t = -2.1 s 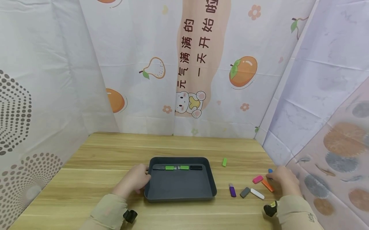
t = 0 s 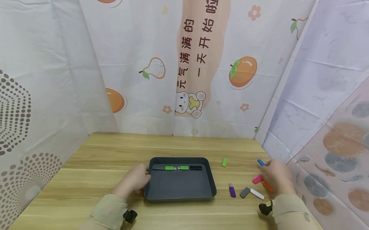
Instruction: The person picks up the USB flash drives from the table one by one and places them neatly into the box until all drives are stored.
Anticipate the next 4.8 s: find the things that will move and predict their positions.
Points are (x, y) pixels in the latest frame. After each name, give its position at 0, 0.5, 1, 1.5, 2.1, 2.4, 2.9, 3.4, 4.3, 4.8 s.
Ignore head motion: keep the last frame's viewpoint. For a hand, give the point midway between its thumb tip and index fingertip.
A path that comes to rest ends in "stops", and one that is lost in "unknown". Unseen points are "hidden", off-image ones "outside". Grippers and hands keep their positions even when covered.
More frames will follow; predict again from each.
blue USB flash drive: (262, 163) (251, 155) (239, 148) (227, 146) (215, 147) (209, 147) (200, 148) (190, 150) (171, 157) (164, 163)
right hand: (263, 170) (254, 160) (243, 153) (230, 150) (217, 151) (211, 151) (202, 153) (191, 154) (172, 161) (165, 166)

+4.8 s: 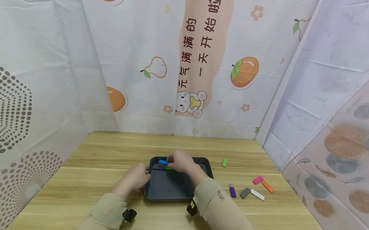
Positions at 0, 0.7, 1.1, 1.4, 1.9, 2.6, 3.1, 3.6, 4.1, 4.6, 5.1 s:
blue USB flash drive: (164, 162) (159, 168) stops
right hand: (166, 165) (161, 171) (159, 173) (159, 173) (160, 173) (164, 167) (167, 157) (176, 147) (187, 141) (203, 138) (217, 137)

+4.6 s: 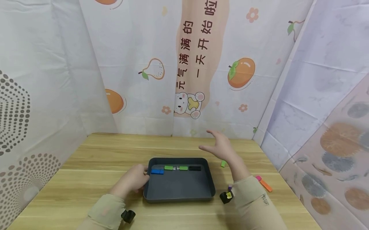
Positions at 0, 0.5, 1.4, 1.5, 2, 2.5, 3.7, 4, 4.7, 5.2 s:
right hand: (202, 139) (215, 137) (227, 146) (227, 148) (224, 156) (223, 163) (224, 169) stops

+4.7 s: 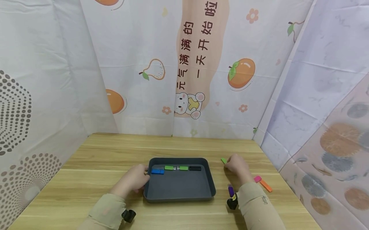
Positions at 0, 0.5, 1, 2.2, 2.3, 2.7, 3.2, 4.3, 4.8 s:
light green USB flash drive: (224, 161) (224, 162) (225, 162) (226, 148) (226, 147) (226, 143) (220, 140) (199, 141) (190, 145)
right hand: (227, 169) (227, 170) (228, 169) (228, 152) (228, 150) (228, 146) (222, 144) (201, 145) (192, 148)

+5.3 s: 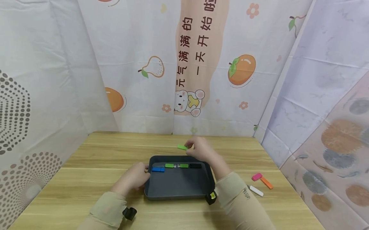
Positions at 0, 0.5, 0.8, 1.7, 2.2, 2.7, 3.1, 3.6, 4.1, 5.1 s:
light green USB flash drive: (183, 148) (178, 153) (176, 155) (171, 163) (170, 167) stops
right hand: (184, 151) (179, 156) (177, 159) (173, 166) (172, 169) (172, 171) (171, 171) (171, 171) (172, 167) (183, 156)

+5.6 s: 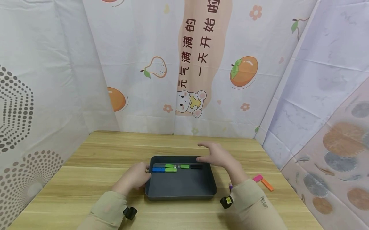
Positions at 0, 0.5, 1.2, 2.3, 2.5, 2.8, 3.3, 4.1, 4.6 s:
right hand: (196, 153) (208, 155) (221, 162) (230, 181) (230, 182) (229, 183) (230, 187) stops

